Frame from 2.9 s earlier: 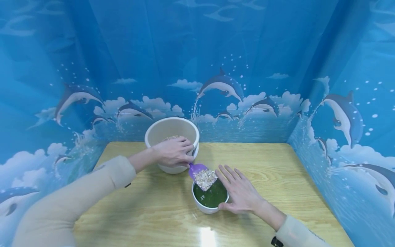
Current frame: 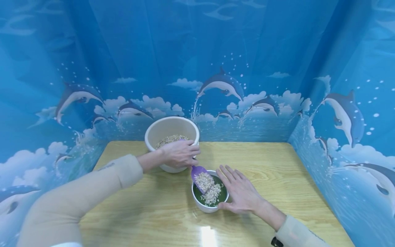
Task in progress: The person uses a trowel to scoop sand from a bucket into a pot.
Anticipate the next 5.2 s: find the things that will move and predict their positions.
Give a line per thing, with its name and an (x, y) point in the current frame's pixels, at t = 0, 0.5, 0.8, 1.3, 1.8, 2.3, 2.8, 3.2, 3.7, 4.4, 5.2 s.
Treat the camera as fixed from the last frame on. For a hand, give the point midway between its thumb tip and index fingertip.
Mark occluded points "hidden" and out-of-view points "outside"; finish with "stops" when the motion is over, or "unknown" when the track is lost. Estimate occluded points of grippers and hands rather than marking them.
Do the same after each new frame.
purple plastic trowel: (199, 174) (198, 173) (197, 172) (196, 171) (194, 170) (194, 169) (194, 168) (192, 165) (188, 159) (182, 149) (179, 140)
left hand: (193, 166) (191, 165) (190, 164) (190, 162) (187, 161) (188, 161) (186, 159) (185, 155) (179, 149) (173, 140) (167, 132)
right hand: (217, 187) (216, 187) (216, 187) (216, 187) (216, 187) (216, 188) (216, 187) (216, 188) (217, 188) (215, 182) (206, 162)

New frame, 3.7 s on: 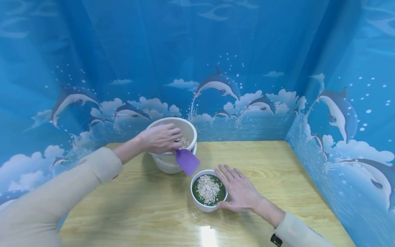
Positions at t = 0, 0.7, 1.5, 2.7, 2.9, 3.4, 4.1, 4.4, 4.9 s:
purple plastic trowel: (186, 159) (180, 149) (176, 140) (169, 132) (168, 132) (169, 133) (173, 135) stops
left hand: (177, 150) (170, 140) (165, 132) (158, 125) (158, 125) (160, 126) (165, 127) (167, 127) (169, 125)
right hand: (215, 187) (214, 181) (204, 162) (190, 142) (189, 140) unknown

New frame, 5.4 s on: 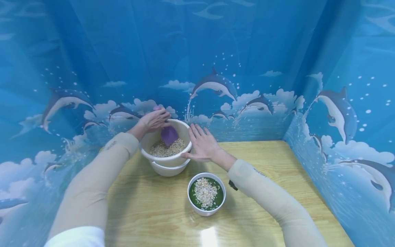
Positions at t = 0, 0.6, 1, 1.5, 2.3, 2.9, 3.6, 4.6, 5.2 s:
purple plastic trowel: (169, 134) (170, 135) (170, 136) (170, 138) (170, 141) (171, 142) (172, 144) (171, 147) (170, 147)
left hand: (165, 125) (164, 126) (164, 127) (165, 130) (167, 135) (167, 136) (168, 138) (168, 142) (168, 143)

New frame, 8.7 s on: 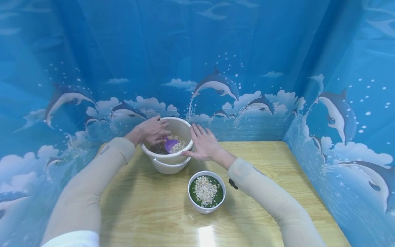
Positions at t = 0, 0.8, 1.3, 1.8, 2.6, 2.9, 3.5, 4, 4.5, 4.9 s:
purple plastic trowel: (172, 145) (171, 142) (169, 140) (168, 138) (168, 137) (168, 137) (169, 138) (171, 139) (172, 140) (174, 142)
left hand: (168, 139) (163, 136) (160, 134) (159, 133) (158, 133) (158, 133) (159, 134) (161, 135) stops

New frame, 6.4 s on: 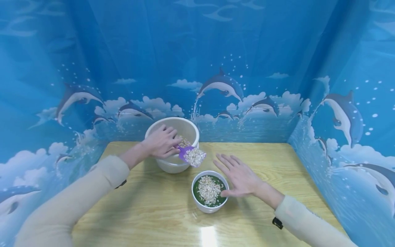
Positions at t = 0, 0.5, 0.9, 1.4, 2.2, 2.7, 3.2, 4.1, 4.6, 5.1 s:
purple plastic trowel: (189, 154) (192, 160) (194, 163) (196, 169) (200, 175) (203, 179) (204, 181) (207, 182) stops
left hand: (179, 148) (183, 154) (183, 156) (187, 159) (190, 166) (192, 171) (195, 172) (198, 173) stops
right hand: (215, 178) (218, 183) stops

